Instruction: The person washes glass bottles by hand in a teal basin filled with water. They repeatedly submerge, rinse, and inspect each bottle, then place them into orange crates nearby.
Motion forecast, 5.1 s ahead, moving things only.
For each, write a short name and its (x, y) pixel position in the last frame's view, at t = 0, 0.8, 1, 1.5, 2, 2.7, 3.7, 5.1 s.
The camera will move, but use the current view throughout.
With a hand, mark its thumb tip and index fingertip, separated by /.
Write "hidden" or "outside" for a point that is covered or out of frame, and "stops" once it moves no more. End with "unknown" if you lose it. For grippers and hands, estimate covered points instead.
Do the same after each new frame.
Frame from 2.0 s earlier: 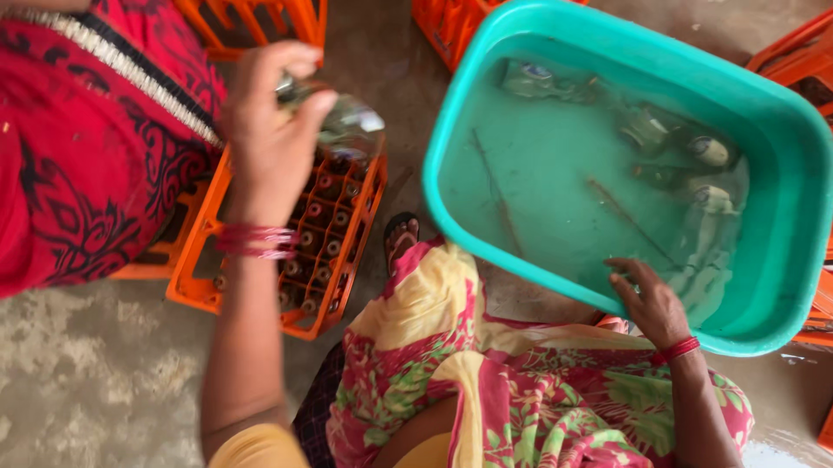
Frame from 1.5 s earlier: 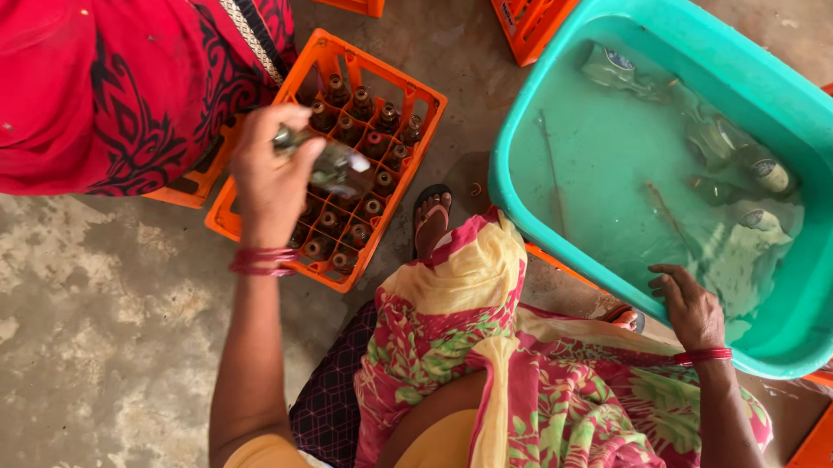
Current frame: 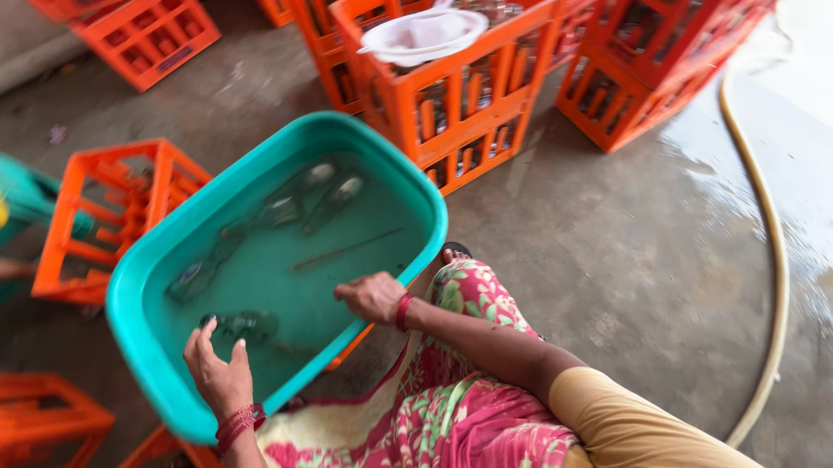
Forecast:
left hand: (246, 347)/(216, 326) outside outside outside outside outside (116, 288)/(111, 271) (195, 123)/(133, 82)
right hand: (351, 301)/(341, 298) (353, 294)/(349, 293) (357, 292)/(353, 291) (351, 288)/(348, 288) (349, 286)/(349, 287) (363, 278)/(363, 279) (348, 293)/(345, 284) (374, 274)/(374, 265)

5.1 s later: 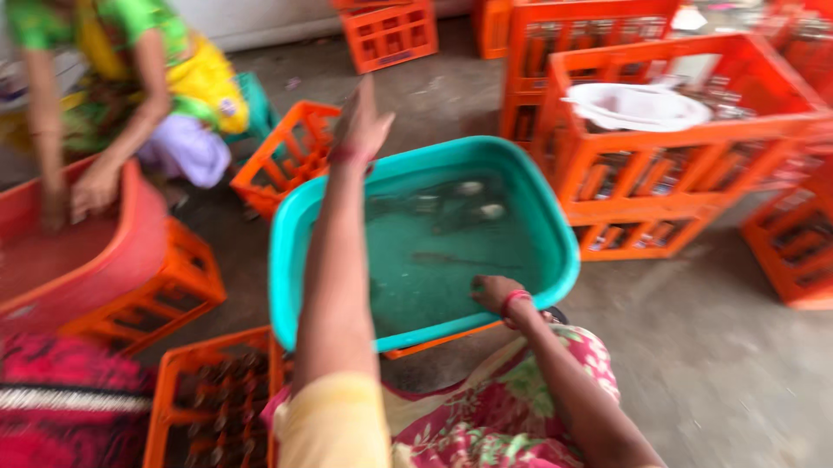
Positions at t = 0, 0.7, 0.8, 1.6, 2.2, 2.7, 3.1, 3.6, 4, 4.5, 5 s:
green-tinted glass soda bottle with blue label: (470, 217) (470, 217) (470, 217) (477, 212) (429, 244) (425, 253) (414, 249) (423, 239) (458, 255) (448, 279) (463, 292)
empty orange plastic crate: hidden hidden hidden hidden hidden hidden hidden (332, 94) (332, 94) (256, 134) (263, 145)
right hand: (472, 294)/(475, 286) (473, 298)/(475, 286) (469, 297)/(471, 286) (469, 222)/(458, 209) (439, 259)/(437, 236) (432, 271)/(431, 246) (421, 260)/(422, 241) (422, 252)/(420, 231) (453, 269)/(442, 259) (443, 311)/(433, 301) (372, 167)/(371, 151)

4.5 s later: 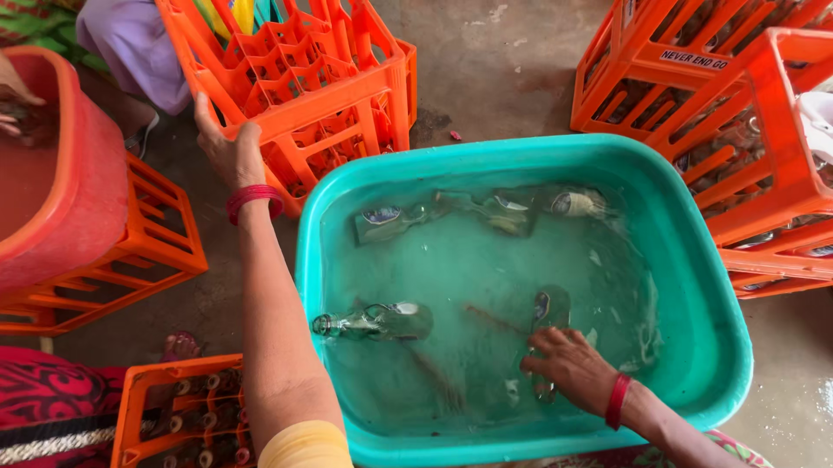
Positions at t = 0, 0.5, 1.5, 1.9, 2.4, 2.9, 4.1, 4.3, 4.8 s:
green-tinted glass soda bottle with blue label: (548, 335) (569, 357) stops
empty orange plastic crate: (297, 72) (305, 86) (222, 124) (145, 328) outside (141, 466) (166, 424) (164, 418) (155, 413)
left hand: (248, 124)/(197, 92) (230, 103)/(216, 87) (41, 171)/(17, 140) outside outside outside outside outside outside
right hand: (543, 385)/(529, 367) (472, 163)/(474, 136) (309, 156)/(305, 98) outside/(234, 452) outside outside outside outside (432, 412)/(406, 393)

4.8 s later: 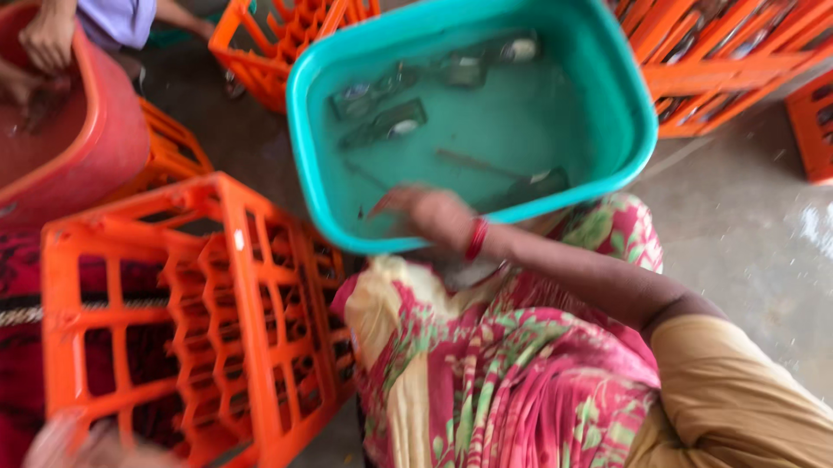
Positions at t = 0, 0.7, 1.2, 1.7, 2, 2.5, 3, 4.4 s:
green-tinted glass soda bottle with blue label: (388, 125) (378, 143) (371, 139) (385, 142) (402, 138) (402, 160) (382, 134) (458, 82)
left hand: (177, 353)/(152, 336) (371, 172)/(373, 179) (365, 125)/(349, 115) (393, 128)/(383, 118) (386, 154)/(379, 145) (379, 141)/(360, 135) (360, 113)/(342, 112) (391, 70)/(382, 57)
right hand: (406, 235)/(381, 220) (376, 147)/(366, 132) (389, 165)/(390, 145) (384, 173)/(390, 159) (399, 153)/(397, 137) (402, 171)/(402, 149) (404, 165)/(404, 133) (512, 93)/(513, 55)

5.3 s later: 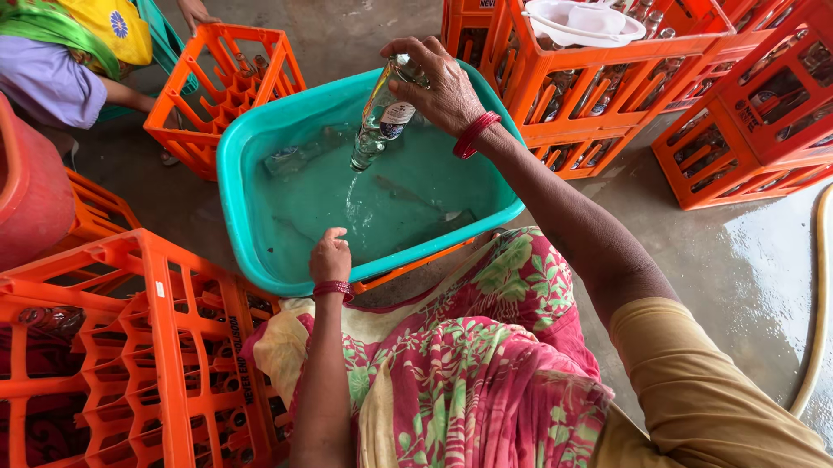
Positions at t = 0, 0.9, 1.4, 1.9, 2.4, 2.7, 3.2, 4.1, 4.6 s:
green-tinted glass soda bottle with blue label: (387, 113) (366, 160) (370, 169) (381, 161) (385, 151) (388, 141) (391, 154) (397, 204) (438, 180)
left hand: (342, 241)/(342, 230) (333, 149)/(325, 128) (326, 177)/(332, 174) (341, 185)/(346, 180) (343, 178)/(352, 171) (345, 173)/(350, 161) (346, 172)/(357, 171) (380, 207)/(358, 187) (327, 242)/(326, 233)
right hand: (390, 88)/(388, 53) (414, 156)/(397, 189) (422, 147)/(416, 146) (430, 125)/(427, 125) (428, 110)/(426, 111) (421, 102)/(423, 101) (431, 119)/(433, 121) (399, 224)/(394, 195) (438, 194)/(446, 176)

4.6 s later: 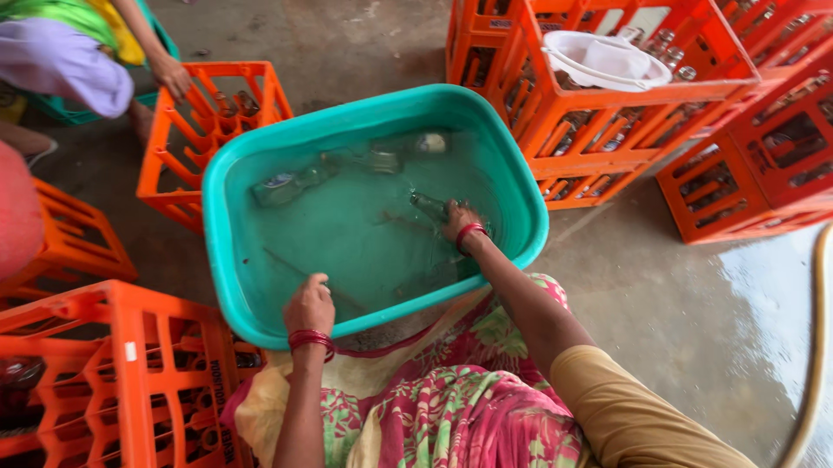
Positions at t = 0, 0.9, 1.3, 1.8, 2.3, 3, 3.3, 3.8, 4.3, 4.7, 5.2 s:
green-tinted glass soda bottle with blue label: (440, 212) (446, 200) (433, 204) (430, 210) (432, 213) (446, 203) (438, 199) (419, 122) (445, 165) (466, 176) (468, 175)
right hand: (439, 227)/(448, 208) (447, 216)/(456, 196) (436, 218)/(441, 196) (439, 227)/(442, 208) (440, 228)/(445, 207) (450, 215)/(461, 199) (436, 209)/(447, 191) (424, 103)/(424, 87) (430, 168)/(424, 138) (460, 189)/(441, 159) (467, 188)/(441, 164)

